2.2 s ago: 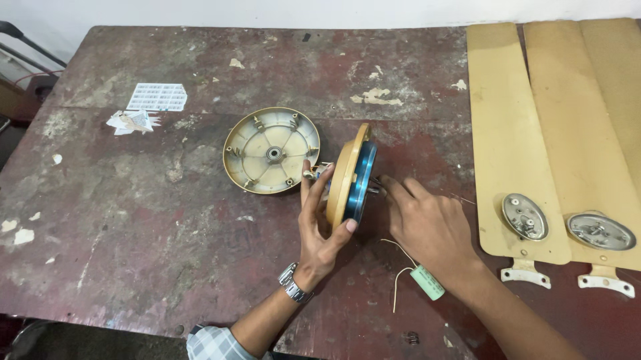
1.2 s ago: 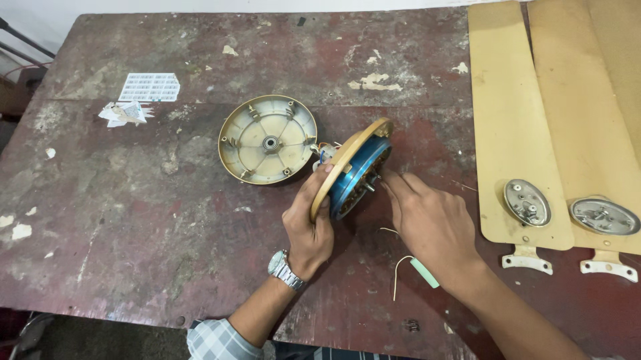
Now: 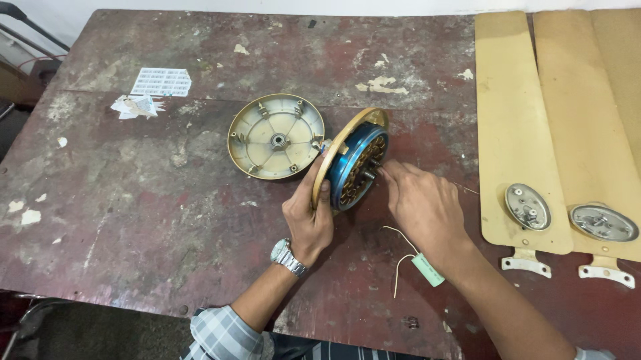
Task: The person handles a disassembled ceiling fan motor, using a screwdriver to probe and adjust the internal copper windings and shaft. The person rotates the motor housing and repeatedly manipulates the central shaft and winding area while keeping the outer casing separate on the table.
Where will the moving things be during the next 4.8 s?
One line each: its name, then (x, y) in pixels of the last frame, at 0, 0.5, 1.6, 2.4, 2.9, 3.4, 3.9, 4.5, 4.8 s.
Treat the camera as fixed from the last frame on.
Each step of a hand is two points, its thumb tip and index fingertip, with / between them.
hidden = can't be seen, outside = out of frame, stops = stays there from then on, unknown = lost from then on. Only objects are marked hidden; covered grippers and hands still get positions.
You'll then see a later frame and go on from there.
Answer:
gold and blue ceiling fan motor: (352, 161) (355, 166) (334, 159) (340, 158) (337, 159) stops
dark-handled screwdriver: (381, 168) (380, 171) (390, 175) (391, 170) (390, 190) (365, 224) (389, 177) (366, 159) (365, 158)
left hand: (327, 179)/(320, 153) (331, 186)/(325, 160) (296, 171)/(292, 153) (303, 171)/(300, 154) (298, 171)/(295, 154) (292, 166)/(293, 150) stops
right hand: (388, 174)/(388, 173) (388, 178)/(387, 171) (367, 185)/(378, 148) (388, 172)/(382, 148) (384, 192)/(373, 182) (352, 224)/(333, 199) (391, 179)/(384, 165) (380, 169)/(374, 160) (383, 168)/(376, 159)

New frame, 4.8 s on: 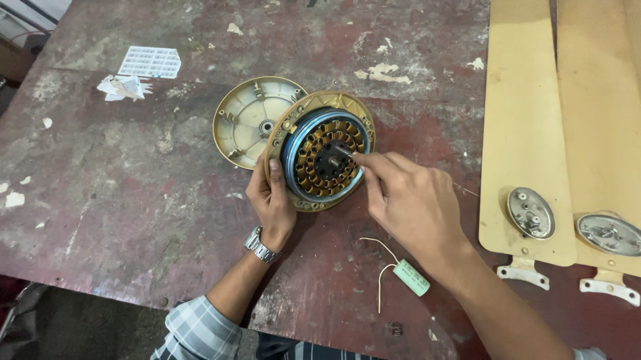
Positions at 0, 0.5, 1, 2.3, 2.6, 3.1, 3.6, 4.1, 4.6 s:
gold and blue ceiling fan motor: (320, 152) (328, 153) (331, 156) (336, 164) (327, 162) (330, 163) (335, 166) (331, 170) (342, 171)
dark-handled screwdriver: (350, 156) (354, 161) (380, 170) (380, 183) (372, 178) (369, 181) (373, 194) (364, 203) (375, 206)
left hand: (273, 161)/(276, 143) (285, 168)/(285, 150) (291, 173)/(286, 149) (299, 175)/(295, 153) (304, 175)/(286, 148) (324, 179)/(299, 158) (331, 184)/(298, 163) (325, 190)/(295, 166) (304, 189)/(303, 166)
right hand: (368, 169)/(361, 158) (363, 169)/(356, 157) (374, 167)/(370, 158) (376, 182)/(374, 170) (369, 175)/(369, 162) (371, 181)/(373, 171) (369, 193)/(368, 183) (361, 206)/(365, 196) (365, 199)/(391, 171)

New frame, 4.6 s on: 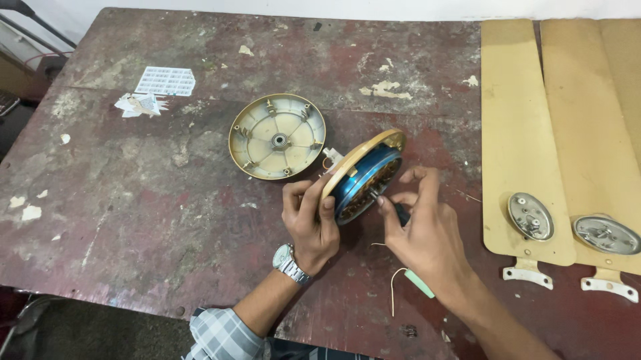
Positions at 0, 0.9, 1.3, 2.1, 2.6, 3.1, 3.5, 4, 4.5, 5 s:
gold and blue ceiling fan motor: (365, 176) (359, 177) (358, 179) (365, 169) (365, 173) (348, 165) (347, 166) (346, 164) (355, 160) (353, 158)
dark-handled screwdriver: (396, 209) (401, 196) (401, 196) (406, 191) (404, 195) (402, 201) (408, 197) (401, 180) (413, 174) (413, 174)
left hand: (329, 194)/(326, 172) (330, 192)/(322, 173) (352, 211)/(324, 177) (334, 190)/(324, 183) (351, 204)/(335, 163) (337, 197)/(302, 149) (324, 181)/(297, 152) (323, 178)/(297, 148) (330, 176)/(299, 138) (320, 162)/(294, 140)
right hand: (385, 202)/(409, 176) (392, 192)/(400, 185) (391, 193)/(398, 187) (398, 188)/(404, 181) (398, 191)/(403, 184) (397, 198)/(402, 192) (401, 191)/(407, 187) (385, 177)/(394, 156) (395, 170)/(401, 149) (391, 175)/(399, 148)

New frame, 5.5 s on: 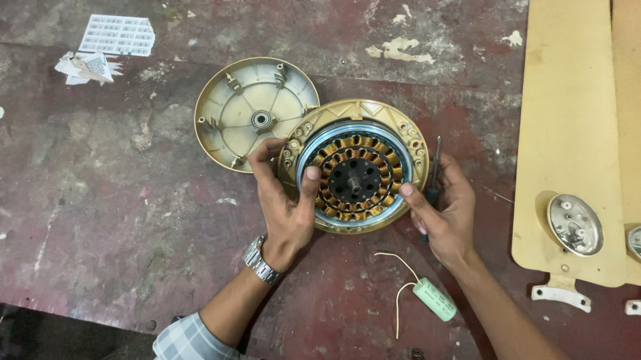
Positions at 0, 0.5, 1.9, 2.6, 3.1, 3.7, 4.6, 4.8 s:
gold and blue ceiling fan motor: (354, 167) (353, 164) (382, 192) (373, 186) (373, 179) (370, 167) (357, 125) (361, 130)
dark-handled screwdriver: (433, 184) (433, 181) (447, 183) (423, 99) (396, 6) outside (415, 170) (410, 168)
left hand: (315, 168)/(278, 139) (313, 173)/(278, 141) (370, 253)/(352, 144) (356, 235)/(335, 182) (358, 224)/(331, 173) (371, 210)/(326, 165) (348, 117)/(327, 94) (356, 128)/(329, 99)
right hand: (404, 185)/(415, 159) (398, 192)/(416, 154) (417, 191)/(430, 175) outside/(474, 47) outside outside (409, 170)/(411, 148) (401, 165)/(400, 146)

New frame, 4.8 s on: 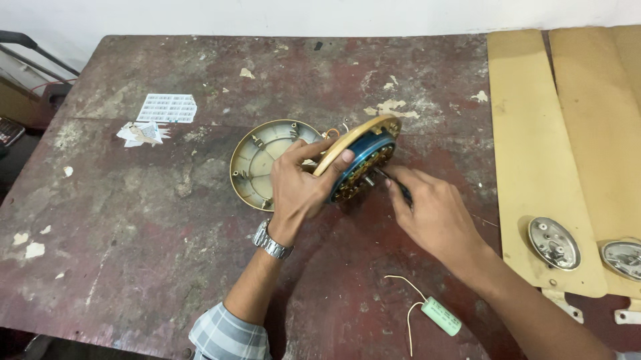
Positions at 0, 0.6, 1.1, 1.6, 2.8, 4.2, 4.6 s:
gold and blue ceiling fan motor: (359, 159) (356, 154) (355, 154) (356, 150) (358, 153) (340, 155) (340, 152)
dark-handled screwdriver: (400, 187) (394, 174) (389, 169) (392, 164) (394, 165) (371, 168) (368, 162)
left hand: (354, 156)/(332, 138) (351, 150)/(329, 133) (302, 137)/(314, 118) (325, 134)/(343, 135) (325, 136)/(337, 141) (298, 128)/(328, 136) (294, 137)/(292, 112)
right hand: (392, 184)/(391, 171) (390, 173)/(387, 168) (375, 175)/(387, 162) (377, 166)/(389, 156) (377, 166)/(379, 169) (348, 178)/(359, 155) (354, 165)/(364, 158)

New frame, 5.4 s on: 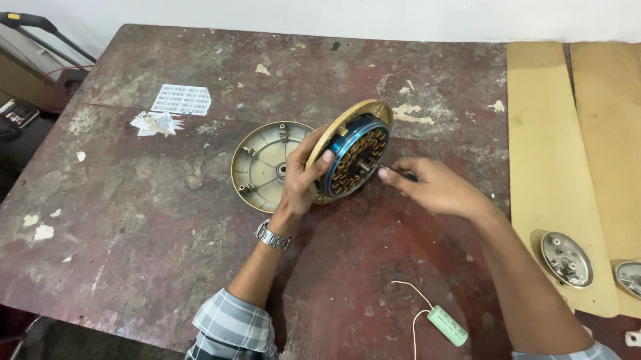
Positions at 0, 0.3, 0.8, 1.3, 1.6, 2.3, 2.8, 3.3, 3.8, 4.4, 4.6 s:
gold and blue ceiling fan motor: (350, 151) (351, 152) (355, 156) (361, 156) (363, 158) (363, 162) (364, 162) (363, 163) (361, 166) (362, 165) (359, 173)
dark-handled screwdriver: (399, 173) (410, 158) (408, 138) (420, 145) stops
left hand: (329, 157)/(336, 125) (336, 157)/(335, 127) (328, 154)/(340, 131) (346, 165)/(344, 148) (346, 167)/(344, 151) (335, 189)/(351, 138) (340, 187)/(352, 164) (341, 185)/(346, 133) (341, 188)/(340, 134) (300, 162)/(340, 128) (332, 145)/(351, 131)
right hand: (382, 172)/(395, 174) (387, 170)/(398, 163) (395, 139)/(399, 119) (407, 148)/(406, 125) (410, 150)/(399, 144) (410, 152)/(397, 149) (411, 151)/(399, 152) (408, 149)/(399, 154) (409, 151)/(397, 154) (408, 152)/(394, 146) (408, 158)/(393, 147)

